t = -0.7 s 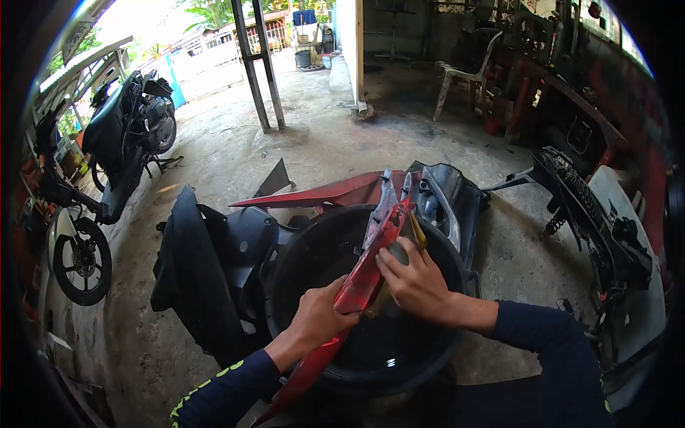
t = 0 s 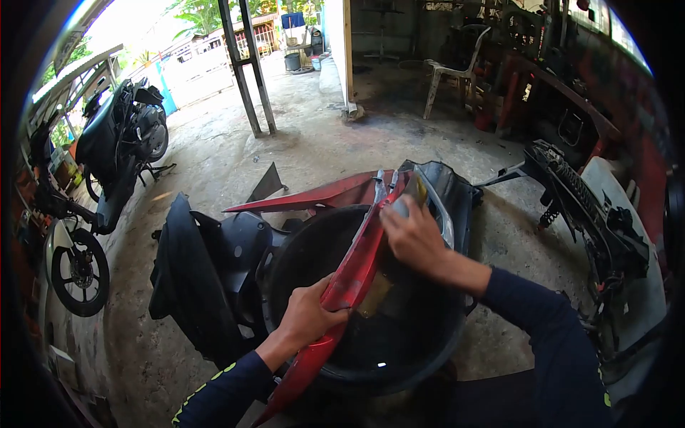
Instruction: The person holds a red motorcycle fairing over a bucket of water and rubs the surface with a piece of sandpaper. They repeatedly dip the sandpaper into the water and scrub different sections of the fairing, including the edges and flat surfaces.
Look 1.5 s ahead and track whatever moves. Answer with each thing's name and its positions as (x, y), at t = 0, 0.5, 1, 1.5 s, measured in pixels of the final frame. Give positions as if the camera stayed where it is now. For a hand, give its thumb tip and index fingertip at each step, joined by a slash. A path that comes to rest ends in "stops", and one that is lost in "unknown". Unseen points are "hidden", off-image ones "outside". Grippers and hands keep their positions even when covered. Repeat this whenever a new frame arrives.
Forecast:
folded piece of sandpaper: (410, 197) (410, 211) (416, 225) (400, 261)
left hand: (349, 309)/(342, 270) (346, 309)/(336, 269) (339, 316)/(333, 275) (335, 320)/(331, 280)
right hand: (390, 230)/(388, 215) (393, 237)/(384, 217) (412, 254)/(398, 211) (397, 295)/(370, 257)

